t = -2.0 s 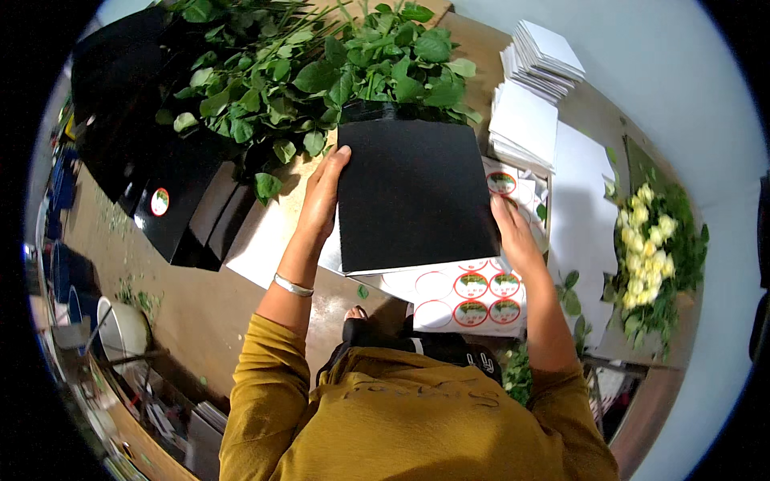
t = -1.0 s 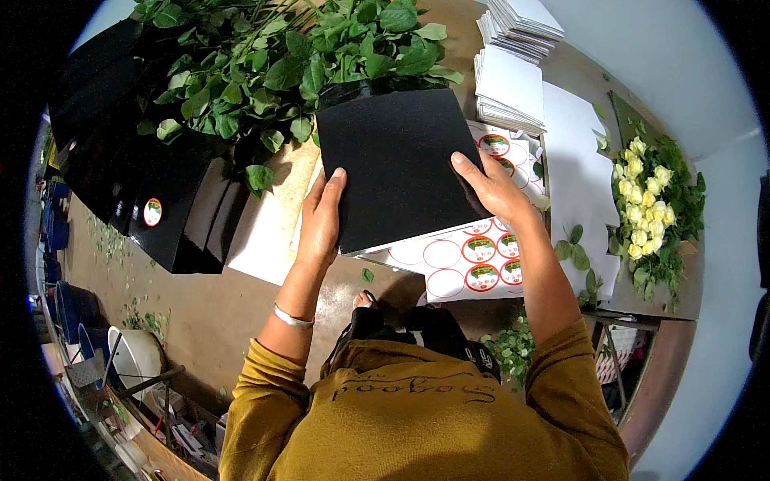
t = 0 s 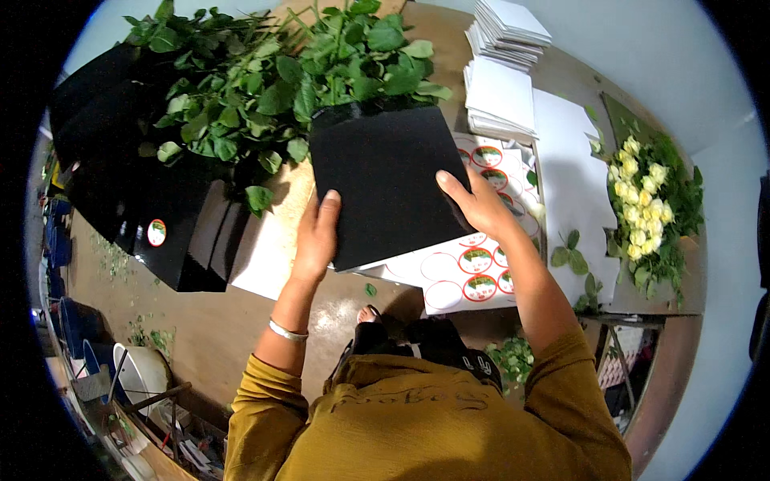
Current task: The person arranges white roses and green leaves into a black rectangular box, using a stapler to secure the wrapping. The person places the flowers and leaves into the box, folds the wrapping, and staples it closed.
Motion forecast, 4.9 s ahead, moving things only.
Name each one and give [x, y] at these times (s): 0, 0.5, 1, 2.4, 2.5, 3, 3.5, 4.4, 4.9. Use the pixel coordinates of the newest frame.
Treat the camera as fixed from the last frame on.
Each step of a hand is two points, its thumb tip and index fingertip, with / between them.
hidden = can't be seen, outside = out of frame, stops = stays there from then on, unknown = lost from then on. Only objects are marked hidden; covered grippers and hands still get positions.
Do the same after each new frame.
rose bouquet in black box wrapping: [385, 165] [382, 157] [375, 162] [397, 158] [397, 157] [398, 158] [401, 162] [307, 152] [307, 152]
grey metal stapler: [515, 216] [489, 202] [482, 203] [469, 261] [469, 261] [391, 291] [387, 284] [502, 221] [508, 221]
white sheet of oval stickers: [448, 257] [448, 257] [448, 257] [448, 257] [448, 257] [448, 257] [448, 257] [448, 257] [444, 226]
left hand: [331, 195]/[321, 185] [371, 243]/[408, 196] [372, 251]/[402, 197] [389, 239]/[413, 192] [395, 244]/[403, 193] [391, 235]/[397, 190] [394, 240]/[395, 191] [327, 296]/[327, 252] [412, 172]/[409, 169]
right hand: [442, 173]/[452, 166] [485, 185]/[490, 180] [478, 240]/[502, 194] [450, 276]/[461, 277] [450, 277]/[460, 279] [378, 319]/[391, 308] [373, 302]/[390, 296] [494, 248]/[521, 219] [502, 228]/[520, 200]

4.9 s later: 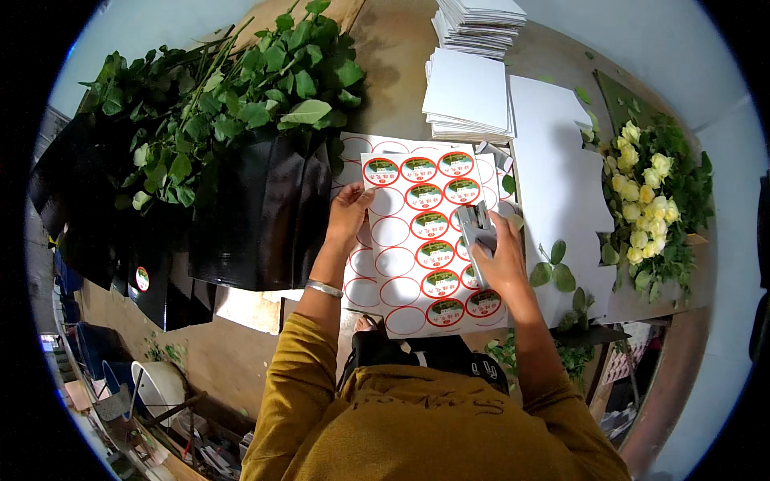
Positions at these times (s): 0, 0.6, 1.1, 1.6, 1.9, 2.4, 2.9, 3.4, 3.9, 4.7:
rose bouquet in black box wrapping: [265, 186] [265, 186] [265, 186] [265, 186] [265, 186] [263, 185] [285, 183] [282, 119] [300, 113] [479, 291]
oval red-rimmed sticker: [381, 171] [392, 164] [443, 167] [370, 202] [237, 225] [216, 240] [259, 228] [236, 43] [278, 54] [460, 449]
white sheet of oval stickers: [415, 240] [393, 249] [403, 237] [382, 258] stops
left hand: [371, 190]/[370, 186] [365, 193]/[372, 181] [347, 200]/[343, 178] [347, 213]/[368, 226] [227, 208]/[250, 241] [226, 227]/[224, 233] [202, 240]/[232, 228] [123, 231]/[164, 186] [140, 242]/[171, 187] [327, 452]/[324, 395]
right hand: [473, 246]/[493, 213] [375, 198]/[372, 194] [427, 176]/[429, 174] [392, 217]/[408, 198] [270, 210]/[283, 206] [247, 227]/[247, 223] [344, 172]/[352, 171] [372, 95]/[375, 98] [403, 80]/[399, 85] [575, 313]/[565, 302]

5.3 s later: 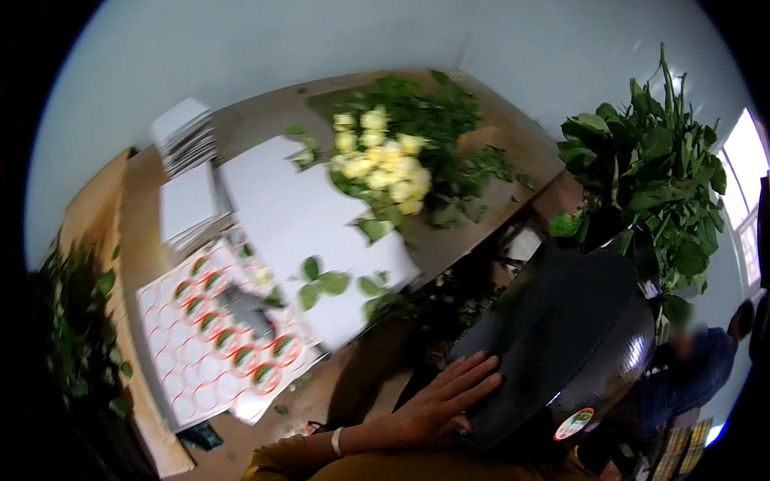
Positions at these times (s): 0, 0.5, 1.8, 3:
rose bouquet in black box wrapping: [577, 313] [596, 203] [583, 150] hidden
oval red-rimmed sticker: [574, 423] [594, 256] hidden hidden
left hand: [471, 430]/[497, 374] [563, 227]/[561, 216] [636, 223]/[638, 210] unknown
right hand: [568, 327]/[556, 327] [597, 254]/[589, 257] [471, 310]/[468, 320] [141, 424]/[145, 423]

